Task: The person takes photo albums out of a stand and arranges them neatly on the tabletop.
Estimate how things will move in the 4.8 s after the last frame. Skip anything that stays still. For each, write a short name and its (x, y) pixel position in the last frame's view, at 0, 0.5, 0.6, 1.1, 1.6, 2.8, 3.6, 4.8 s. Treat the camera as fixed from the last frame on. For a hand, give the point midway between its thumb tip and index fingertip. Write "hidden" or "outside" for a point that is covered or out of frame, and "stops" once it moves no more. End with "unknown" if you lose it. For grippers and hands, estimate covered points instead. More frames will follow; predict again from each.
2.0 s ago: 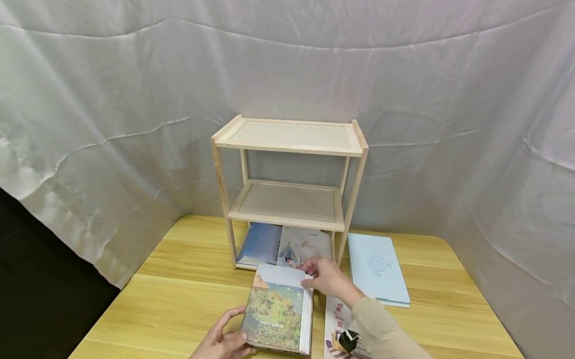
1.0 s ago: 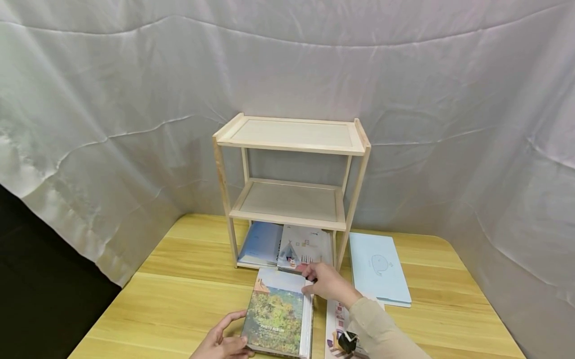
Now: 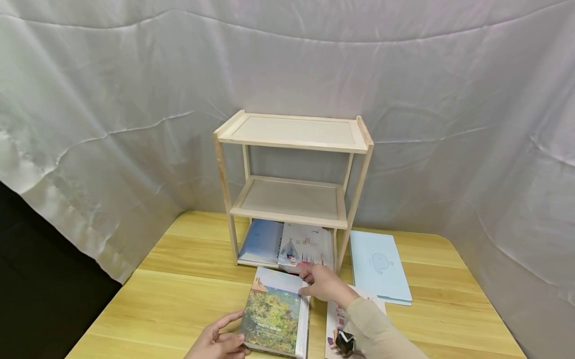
left hand: (247, 322) (245, 325) (245, 325) (245, 325) (245, 326) (242, 315) (252, 287) (274, 260)
right hand: (299, 284) (299, 290) (299, 290) (299, 289) (299, 290) (298, 286) (301, 248) (307, 226)

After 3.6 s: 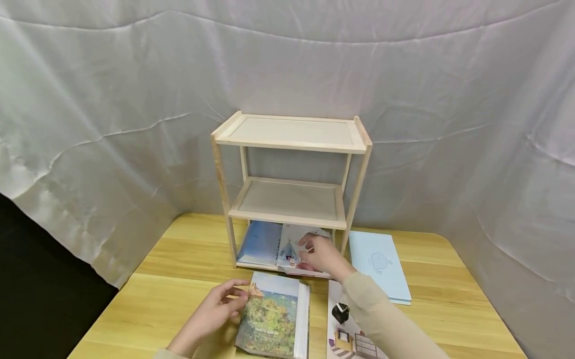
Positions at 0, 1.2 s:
left hand: (251, 289) (273, 262)
right hand: (300, 249) (306, 227)

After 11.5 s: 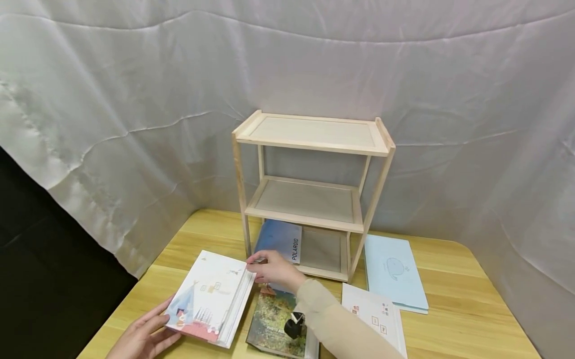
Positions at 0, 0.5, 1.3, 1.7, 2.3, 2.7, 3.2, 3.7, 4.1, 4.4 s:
right hand: (248, 265) (244, 266) (238, 274) (238, 274) (236, 277) stops

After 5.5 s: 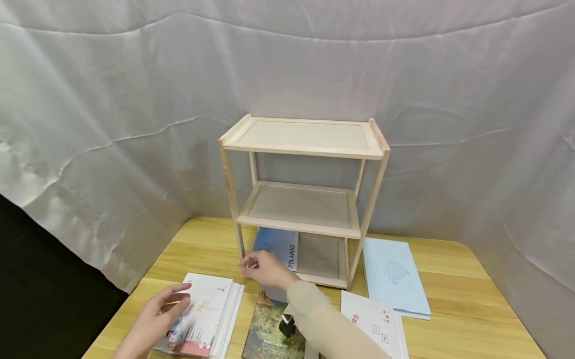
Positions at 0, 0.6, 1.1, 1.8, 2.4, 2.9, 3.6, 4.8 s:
left hand: (194, 292) (234, 271) (243, 266) (249, 268) (253, 268) (256, 267) (255, 268) (255, 261)
right hand: (242, 268) (270, 250) (287, 242) (295, 238) (300, 259) (292, 244) stops

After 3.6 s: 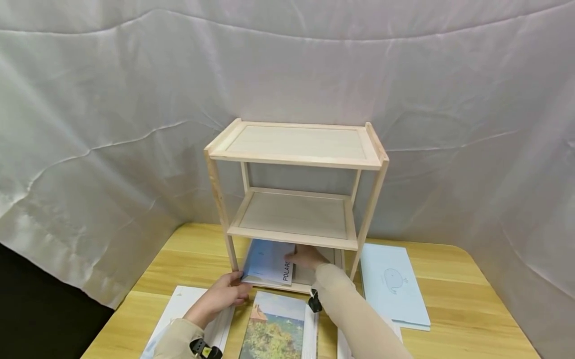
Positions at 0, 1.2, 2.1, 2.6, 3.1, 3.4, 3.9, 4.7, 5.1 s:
blue Polaroid album: (270, 262) (270, 264) (268, 265) (269, 266) (269, 267) (267, 270) (263, 277) (255, 296) (248, 307)
left hand: (248, 279) (248, 272) (251, 267) (253, 267) (251, 269) (245, 273) (238, 282) (226, 303) (218, 313)
right hand: (289, 248) (288, 249) (286, 252) (287, 254) (288, 256) (289, 256) (288, 261) (283, 275) (277, 283)

